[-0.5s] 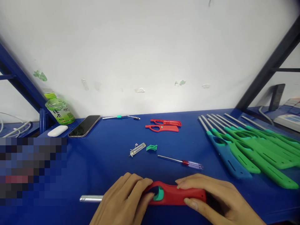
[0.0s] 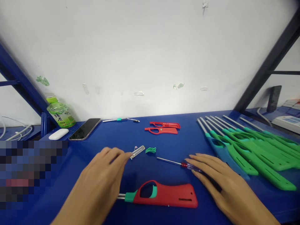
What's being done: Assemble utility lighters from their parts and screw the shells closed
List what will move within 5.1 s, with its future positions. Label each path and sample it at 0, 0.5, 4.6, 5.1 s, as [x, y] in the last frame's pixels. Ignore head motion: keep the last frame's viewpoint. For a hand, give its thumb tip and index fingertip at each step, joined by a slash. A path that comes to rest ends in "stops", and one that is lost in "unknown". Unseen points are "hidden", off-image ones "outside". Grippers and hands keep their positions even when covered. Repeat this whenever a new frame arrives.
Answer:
screwdriver with clear purple and red handle: [182, 164] [184, 165] [195, 182] [202, 181]
left hand: [122, 161]/[133, 157] [136, 153]/[133, 149] unknown
right hand: [198, 173]/[186, 162] [203, 176]/[187, 168] [213, 185]/[214, 181] unknown

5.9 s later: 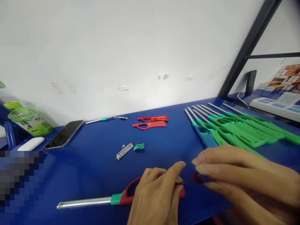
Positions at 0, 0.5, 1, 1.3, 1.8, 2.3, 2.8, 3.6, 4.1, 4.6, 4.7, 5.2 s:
red utility lighter with metal nozzle: [133, 193] [131, 194] [131, 196] [131, 196] [131, 197] [131, 199] [130, 198] [130, 199] stops
screwdriver with clear purple and red handle: [195, 179] [182, 172] [178, 175] [181, 169] [178, 176] [178, 174] [181, 180] [182, 173] [182, 176] [182, 181] [181, 175] [179, 177]
left hand: [173, 183]/[185, 164] [173, 193]/[175, 178] [170, 194]/[172, 178] [169, 194]/[171, 176] [165, 198]/[171, 179] [166, 198]/[171, 179] [166, 199]/[171, 179] [166, 198]/[170, 179] [167, 198]/[171, 178] [168, 202]/[172, 178] [167, 200]/[172, 179] [167, 199]/[171, 179]
right hand: [208, 180]/[198, 170] [177, 172]/[173, 163] [178, 170]/[167, 159] [182, 163]/[173, 147] [178, 174]/[172, 168] [182, 165]/[168, 161] [189, 175]/[175, 174] [189, 164]/[174, 163] [191, 174]/[177, 160] [181, 185]/[174, 169] [186, 175]/[173, 155] [186, 176]/[171, 166]

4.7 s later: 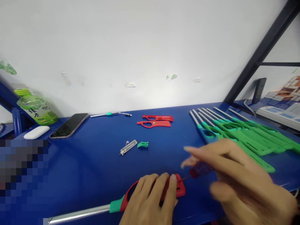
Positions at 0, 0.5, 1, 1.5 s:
right hand: [196, 174]/[186, 153] [197, 176]/[184, 164] [201, 169]/[185, 158] [202, 169]/[190, 166]

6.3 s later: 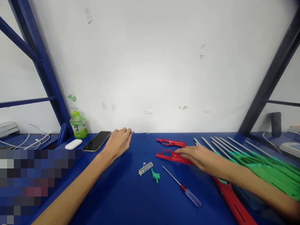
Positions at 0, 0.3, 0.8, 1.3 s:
red lighter shell half: [176, 157] [183, 172] [175, 165] [172, 158]
metal nozzle tube with green collar and wires: [131, 133] [130, 130] [129, 140] [122, 141]
right hand: [182, 157]/[175, 154] [194, 165]/[182, 166] [187, 164]/[175, 163] unknown

